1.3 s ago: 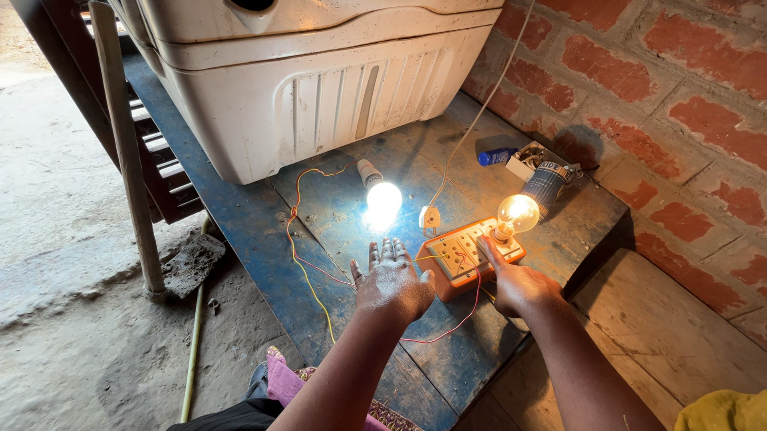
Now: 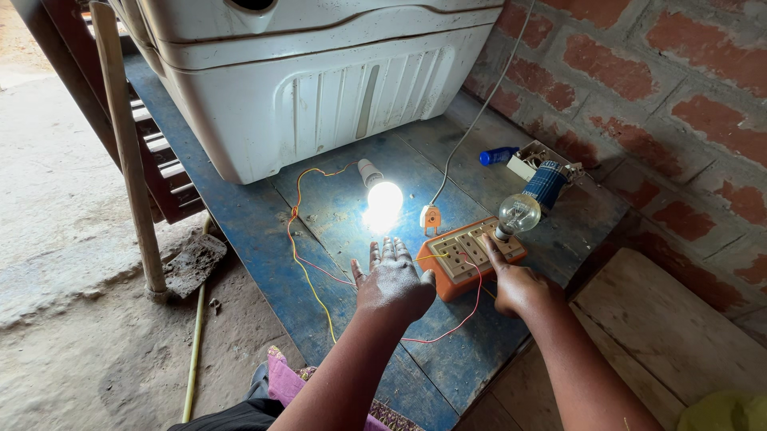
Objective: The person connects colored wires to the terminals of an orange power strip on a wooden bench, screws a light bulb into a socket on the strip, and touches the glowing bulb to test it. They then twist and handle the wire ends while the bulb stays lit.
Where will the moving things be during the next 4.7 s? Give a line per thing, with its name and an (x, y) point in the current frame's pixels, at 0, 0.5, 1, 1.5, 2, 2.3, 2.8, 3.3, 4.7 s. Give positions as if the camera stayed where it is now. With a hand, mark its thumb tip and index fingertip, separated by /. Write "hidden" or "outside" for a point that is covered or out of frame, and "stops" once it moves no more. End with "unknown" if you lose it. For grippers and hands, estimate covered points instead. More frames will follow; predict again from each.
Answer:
right hand: (513, 301)/(490, 232) (518, 305)/(493, 234) (519, 306)/(493, 236) (518, 305)/(493, 234) (518, 304)/(495, 234) (515, 303)/(493, 234) (518, 303)/(493, 233) (516, 296)/(487, 236) (474, 280)/(483, 274)

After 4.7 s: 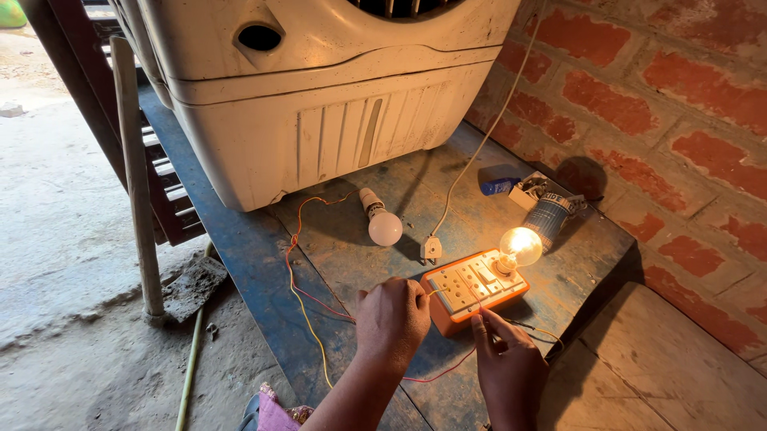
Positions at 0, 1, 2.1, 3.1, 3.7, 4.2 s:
yellow wire: (315, 335) (331, 338) (333, 344) (334, 349) stops
right hand: (476, 318)/(485, 312) (495, 320)/(499, 303) (476, 307)/(480, 296) (470, 302)/(472, 294) (469, 291)/(473, 288) (465, 286)/(470, 285)

